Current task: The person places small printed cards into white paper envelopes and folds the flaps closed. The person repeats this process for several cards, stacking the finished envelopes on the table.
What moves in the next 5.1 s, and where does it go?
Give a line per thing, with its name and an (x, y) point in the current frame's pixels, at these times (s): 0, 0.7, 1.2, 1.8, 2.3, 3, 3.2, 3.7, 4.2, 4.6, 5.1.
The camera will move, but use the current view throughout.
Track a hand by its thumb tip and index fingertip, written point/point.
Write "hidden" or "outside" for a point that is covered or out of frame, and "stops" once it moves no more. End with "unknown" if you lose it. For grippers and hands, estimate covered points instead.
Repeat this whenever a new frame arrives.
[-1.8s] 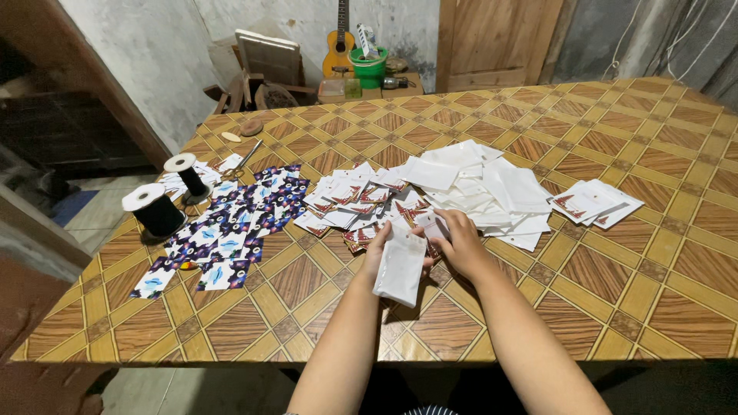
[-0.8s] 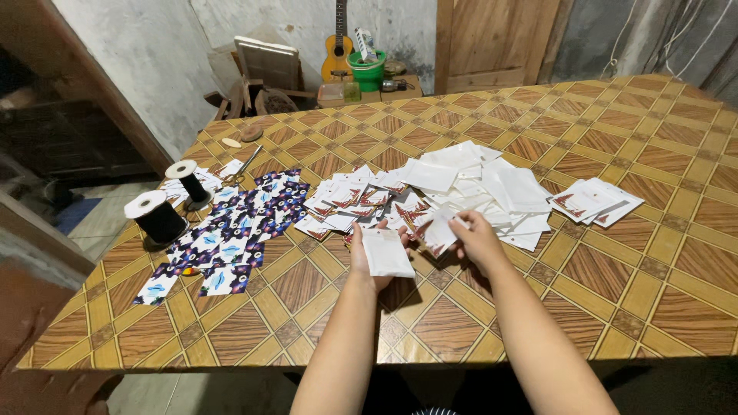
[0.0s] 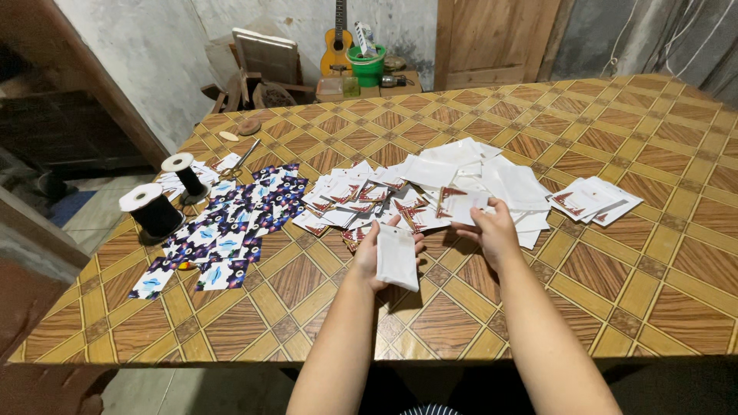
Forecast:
white pouch envelope with clear front: (397, 256) (394, 262) (400, 270) (401, 275) (401, 275) (402, 278) (402, 279) (402, 280) (404, 272) stops
white card with red temple print: (462, 206) (446, 215) (446, 223) (440, 237) (442, 236) (434, 245) (434, 246) (431, 247) (417, 231) stops
left hand: (375, 220)/(400, 215) (392, 220)/(419, 232) (406, 228)/(426, 240) (414, 234)/(434, 256) (418, 232)/(438, 257) (419, 235)/(440, 260) (419, 236)/(442, 260) (420, 236)/(441, 259) (402, 222)/(435, 239) stops
right hand: (474, 209)/(485, 200) (456, 215)/(458, 204) (456, 221)/(458, 210) (448, 231)/(446, 222) (450, 230)/(447, 220) (445, 236)/(442, 228) (445, 236)/(443, 229) (440, 239)/(436, 232) (443, 230)/(439, 210) (433, 239)/(430, 210) (426, 250)/(424, 211)

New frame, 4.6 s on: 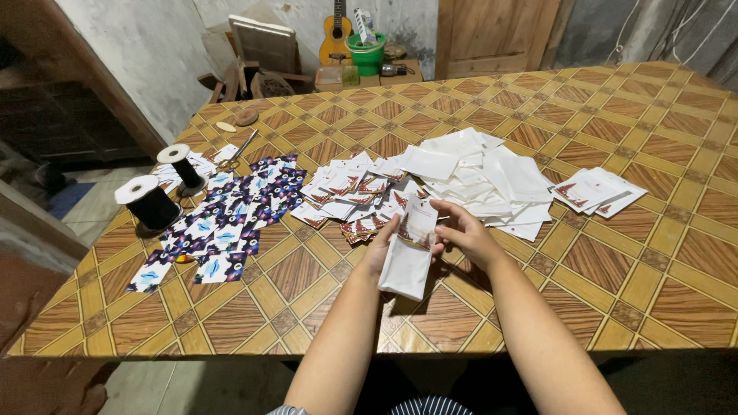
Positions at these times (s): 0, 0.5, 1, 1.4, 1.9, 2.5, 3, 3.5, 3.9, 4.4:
white card with red temple print: (417, 225) (417, 228) (419, 229) (415, 237) (414, 239) (416, 246) (412, 249) (412, 256) (411, 263) (408, 269)
left hand: (401, 215)/(436, 230) (397, 216)/(432, 234) (398, 217)/(431, 235) (400, 218)/(430, 230) (400, 218)/(428, 228) (404, 220)/(430, 234) (401, 215)/(428, 228) stops
right hand: (433, 233)/(430, 203) (425, 244)/(424, 205) (426, 241)/(427, 198) (423, 242)/(422, 209) (425, 241)/(427, 214) (425, 240)/(427, 219) (423, 243)/(422, 222) (436, 230)/(426, 231) (435, 233)/(424, 236) (424, 244)/(423, 241)

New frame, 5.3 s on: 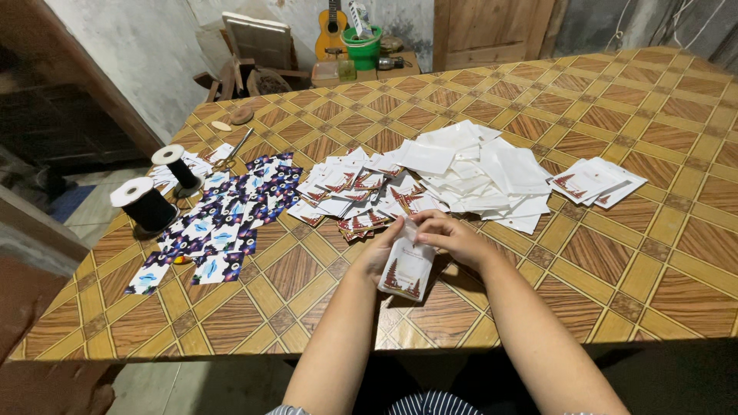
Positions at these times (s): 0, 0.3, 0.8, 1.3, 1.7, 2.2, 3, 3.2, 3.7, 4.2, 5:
white pouch envelope with clear front: (408, 263) (420, 262) (416, 249) (421, 239) (417, 238) (417, 240) (419, 239) (418, 239) (418, 242) (413, 238) (519, 152)
white card with red temple print: (407, 269) (419, 269) (417, 255) (424, 245) (419, 244) (420, 247) (420, 246) (420, 245) (420, 246) (415, 242) (518, 158)
left hand: (404, 223)/(420, 226) (406, 224)/(418, 216) (388, 217)/(399, 208) (416, 221)/(411, 214) (412, 217)/(409, 215) (414, 218)/(410, 218) (411, 215)/(412, 216) (405, 214)/(411, 215) (395, 216)/(405, 214) (389, 215)/(398, 213) (369, 212)/(382, 208)
right hand: (419, 239)/(415, 240) (414, 242)/(412, 234) (412, 228)/(412, 217) (420, 217)/(419, 213) (414, 217)/(415, 219) (413, 215)/(414, 222) (417, 212)/(414, 218) (422, 210)/(415, 217) (432, 208)/(421, 222) (426, 210)/(414, 223) (529, 178)/(529, 179)

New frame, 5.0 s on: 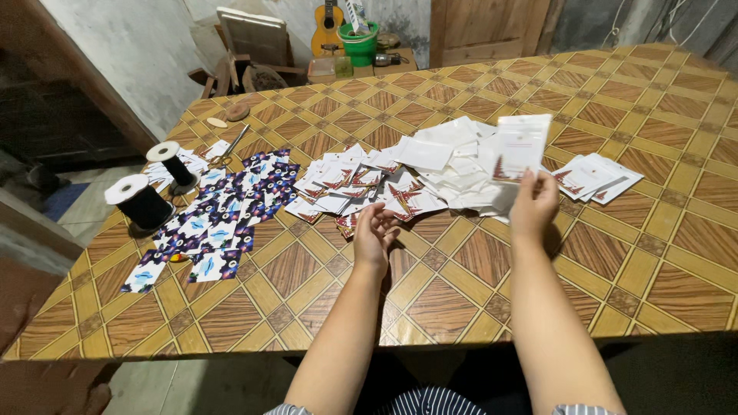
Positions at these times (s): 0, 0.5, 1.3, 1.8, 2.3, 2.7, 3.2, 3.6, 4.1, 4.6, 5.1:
white pouch envelope with clear front: (520, 149) (601, 181) (606, 185) stops
white card with red temple print: (519, 154) (597, 183) (604, 189) stops
white pouch envelope with clear front: (522, 168) (522, 168) (522, 168) (517, 180) (484, 194) (398, 231) (385, 233) (384, 236) (373, 228) (367, 223) (372, 229)
left hand: (369, 209)/(382, 205) (372, 211)/(389, 213) (376, 210)/(391, 218) (380, 208)/(392, 217) (377, 210)/(393, 218) (383, 214)/(406, 216) (375, 208)/(407, 212) (366, 212)/(400, 202) (341, 213)/(373, 191) (339, 206)/(377, 188) (344, 201)/(385, 191)
right hand: (529, 175)/(528, 176) (606, 194)/(595, 192) (517, 197)/(546, 166) (504, 204)/(517, 189) (518, 183)/(511, 173) (429, 215)/(430, 210) (417, 225)/(413, 218) (413, 226)/(406, 212) (422, 228)/(421, 203) (418, 232)/(414, 223) (409, 234)/(418, 211)

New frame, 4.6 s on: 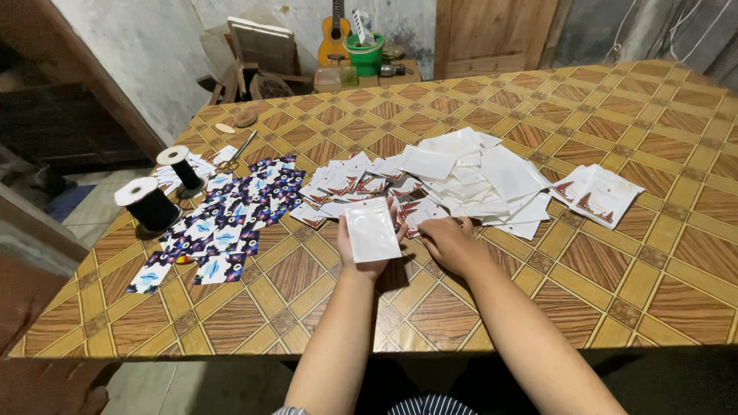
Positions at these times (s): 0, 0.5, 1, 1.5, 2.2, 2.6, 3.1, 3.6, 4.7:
white pouch envelope with clear front: (372, 231) (378, 237) (387, 238) (390, 240) (397, 247) (404, 266) stops
white card with red temple print: (424, 216) (421, 223) (421, 224) (425, 232) (440, 223) (446, 219) (450, 215) (443, 222) (442, 232)
left hand: (344, 214)/(382, 197) (349, 209)/(390, 199) (362, 210)/(398, 204) (371, 210)/(403, 206) (384, 215)/(417, 217) (407, 226)/(439, 246) (406, 226)/(437, 245) (409, 226)/(439, 244) (411, 231)/(438, 246)
right hand: (421, 241)/(418, 231) (413, 243)/(422, 220) (417, 243)/(425, 210) (425, 229)/(424, 220) (441, 220)/(442, 212) (448, 213)/(452, 208) (449, 209)/(454, 208) (444, 215)/(448, 212) (442, 226)/(445, 219)

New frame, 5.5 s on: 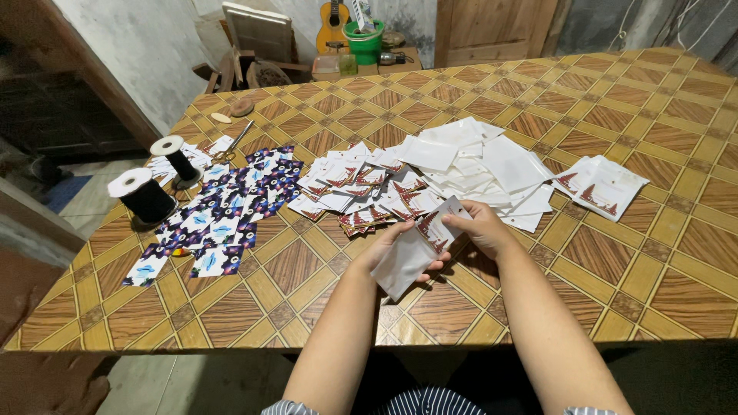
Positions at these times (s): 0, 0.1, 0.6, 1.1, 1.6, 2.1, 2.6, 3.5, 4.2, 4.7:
right hand: (436, 218)/(439, 211) (438, 219)/(440, 212) (437, 220)/(439, 212) (434, 217)/(437, 208) (437, 215)/(440, 206) (439, 213)/(441, 204) (438, 211)/(440, 203) (454, 238)/(457, 235) stops

